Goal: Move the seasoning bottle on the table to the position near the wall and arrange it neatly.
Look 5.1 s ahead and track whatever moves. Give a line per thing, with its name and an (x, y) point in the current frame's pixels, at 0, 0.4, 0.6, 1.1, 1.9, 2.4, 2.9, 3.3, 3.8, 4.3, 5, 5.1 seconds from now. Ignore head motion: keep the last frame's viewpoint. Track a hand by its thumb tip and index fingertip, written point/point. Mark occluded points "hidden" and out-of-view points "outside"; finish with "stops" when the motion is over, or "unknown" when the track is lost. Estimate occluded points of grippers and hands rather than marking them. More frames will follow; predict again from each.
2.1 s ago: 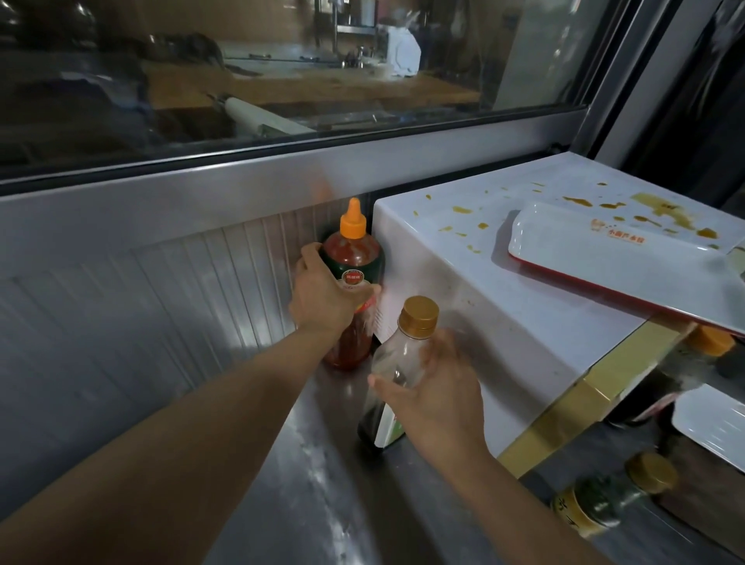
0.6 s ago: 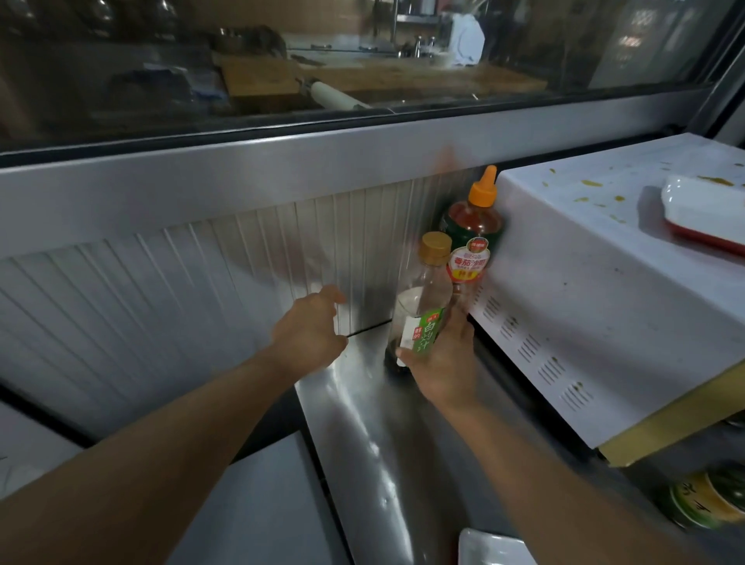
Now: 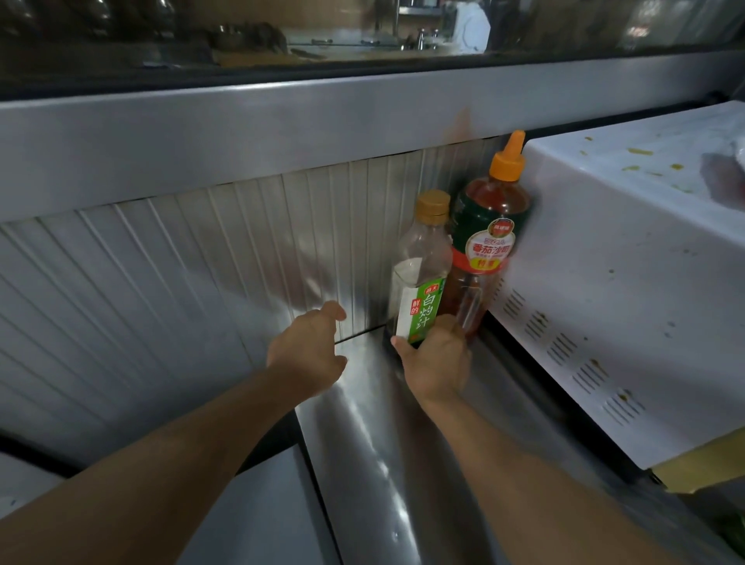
small green bottle with yellow label: (733, 527) (733, 527) (733, 527) (733, 527) (733, 527) (733, 527) outside outside outside outside outside (727, 563)
left hand: (345, 354)/(343, 311) (347, 354)/(346, 313) (353, 353)/(354, 311) (414, 407)/(426, 343) outside outside outside outside outside outside outside outside
right hand: (396, 336)/(435, 325) (394, 332)/(432, 320) (407, 353)/(441, 319) (519, 461)/(551, 371) outside outside outside outside outside outside outside outside

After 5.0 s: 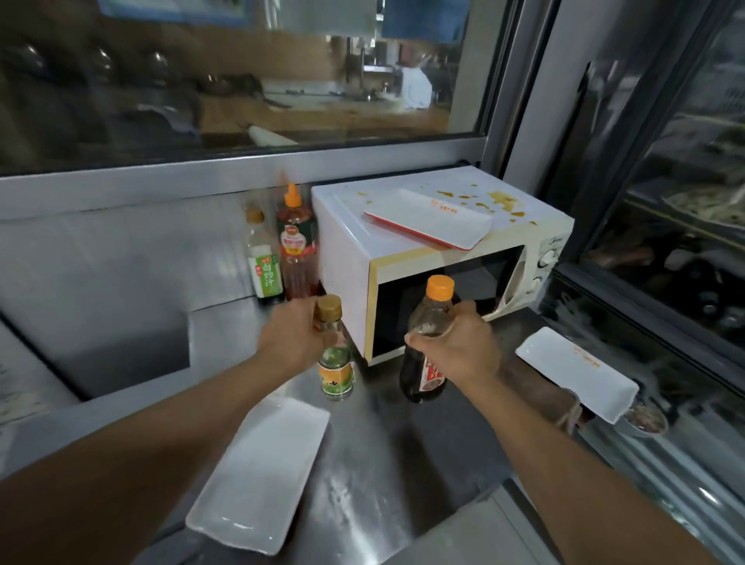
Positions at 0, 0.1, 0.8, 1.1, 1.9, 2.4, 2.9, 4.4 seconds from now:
small green bottle with yellow label: (334, 352) (308, 347) (146, 303) (135, 296) (155, 292) (161, 288) (173, 286) (200, 278)
dark sauce bottle with red label and orange cap: (427, 341) (405, 335) (242, 290) (227, 274) (226, 273) (236, 280) (238, 273) (232, 271)
left hand: (336, 334)/(328, 326) (310, 329)/(306, 321) (157, 289)/(147, 283) (145, 284)/(136, 274) (163, 283)/(153, 278) (169, 279)/(160, 273) (180, 279)/(169, 273) (214, 301)/(200, 288)
right hand: (407, 335)/(448, 318) (382, 330)/(424, 311) (216, 285)/(257, 264) (205, 272)/(236, 251) (210, 277)/(241, 260) (218, 310)/(251, 297) (224, 303)/(253, 294) (244, 325)/(260, 300)

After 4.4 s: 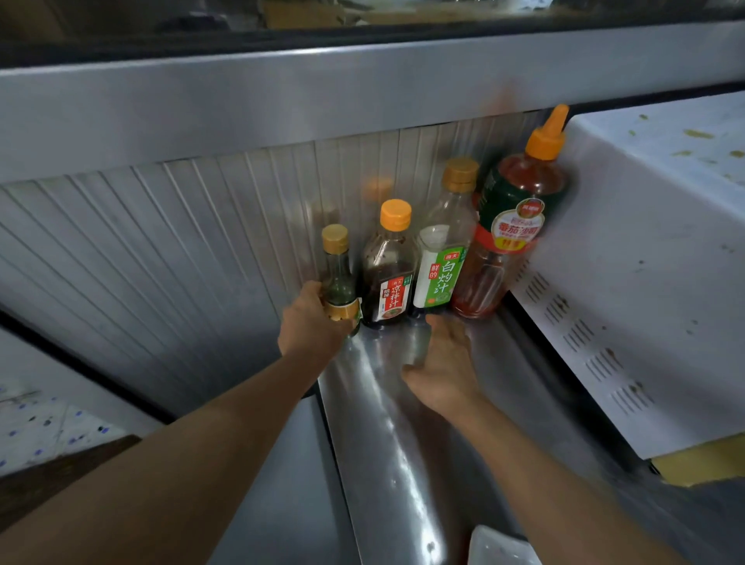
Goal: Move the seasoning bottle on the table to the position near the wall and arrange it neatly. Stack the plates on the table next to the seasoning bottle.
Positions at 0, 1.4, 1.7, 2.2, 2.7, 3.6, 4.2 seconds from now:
left hand: (357, 319)/(331, 292) (366, 368)/(332, 332) (395, 413)/(374, 349) (489, 489)/(476, 395) outside outside outside
right hand: (406, 363)/(424, 317) (427, 404)/(444, 333) (459, 449)/(479, 350) outside/(634, 462) outside outside outside

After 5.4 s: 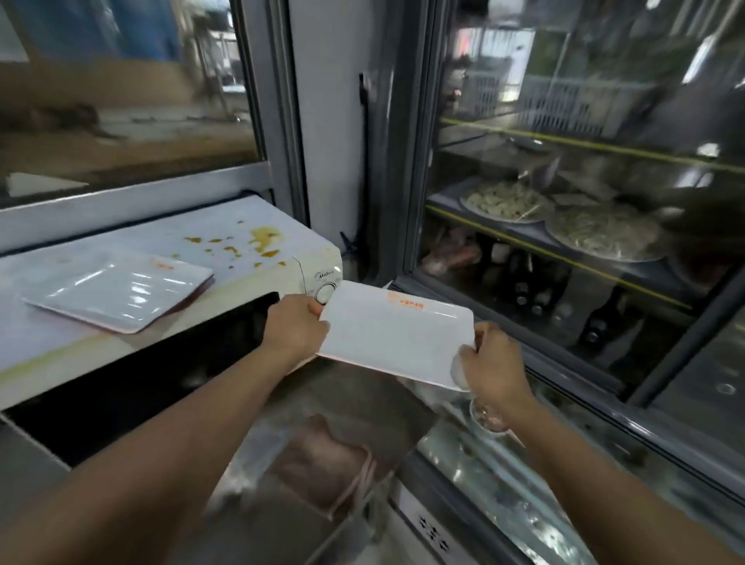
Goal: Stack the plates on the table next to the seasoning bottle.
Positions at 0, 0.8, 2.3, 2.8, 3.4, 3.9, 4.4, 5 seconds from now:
white rectangular plate with red underside: (119, 289) (119, 289) (80, 321) outside outside outside hidden hidden
white rectangular plate with red underside: (396, 333) (168, 286) (103, 285) outside outside outside outside outside
left hand: (321, 321)/(325, 320) (47, 283)/(63, 276) (10, 277)/(16, 282) outside outside outside outside outside
right hand: (469, 346)/(466, 337) (247, 283)/(257, 266) (180, 274)/(197, 265) (63, 295)/(78, 276) outside outside outside outside

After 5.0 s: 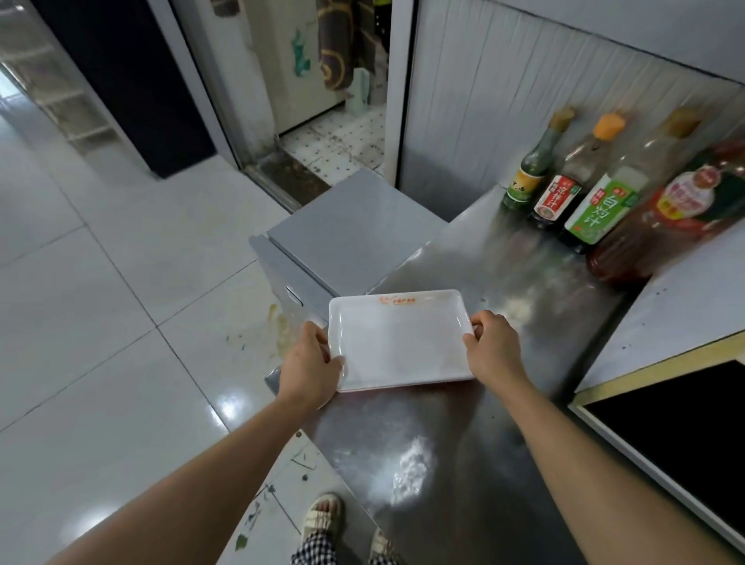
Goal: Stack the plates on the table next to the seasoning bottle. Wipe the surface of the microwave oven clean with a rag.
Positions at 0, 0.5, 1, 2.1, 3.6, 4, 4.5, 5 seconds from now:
white rectangular plate with red underside: (402, 339) (401, 336) (446, 278) (501, 229) stops
left hand: (338, 354)/(326, 343) (334, 351)/(327, 340) (373, 270)/(376, 269) (452, 203)/(453, 203) (518, 483)/(548, 419) outside outside outside
right hand: (472, 331)/(469, 325) (468, 336)/(469, 335) (514, 296)/(516, 299) (546, 262)/(557, 266) outside/(647, 535) outside outside outside

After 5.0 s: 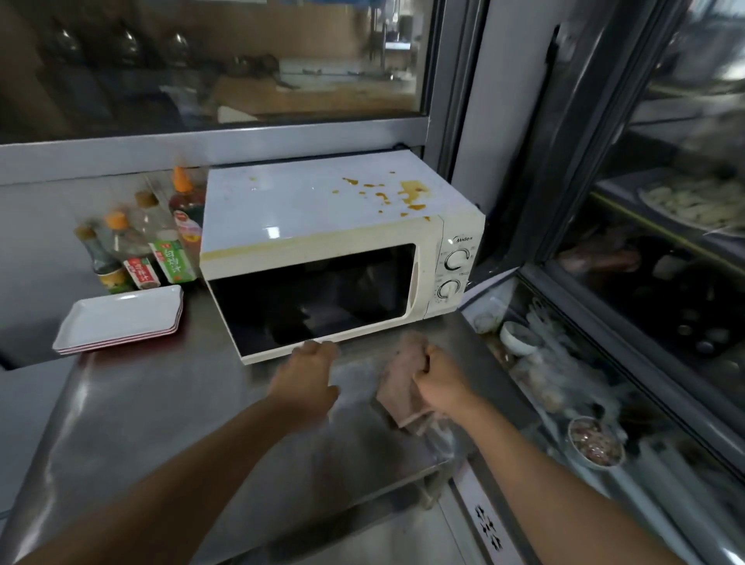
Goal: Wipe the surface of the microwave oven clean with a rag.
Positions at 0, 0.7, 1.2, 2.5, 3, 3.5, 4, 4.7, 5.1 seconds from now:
brown rag: (407, 384) (430, 223) (455, 174) (409, 174) (384, 180) (351, 169) (323, 162) (240, 177) (235, 172)
left hand: (337, 384)/(334, 342) (404, 239)/(397, 244) (417, 192)/(417, 163) (312, 205)/(303, 195) (305, 201)/(302, 193) (304, 201)/(301, 192) (273, 207)/(266, 196) (247, 220)/(222, 197) (244, 225)/(201, 198)
right hand: (418, 368)/(414, 357) (430, 224)/(439, 202) (451, 187)/(464, 157) (406, 184)/(398, 170) (372, 195)/(355, 179) (335, 185)/(320, 172) (304, 173)/(296, 159) (236, 198)/(215, 182) (226, 174)/(213, 166)

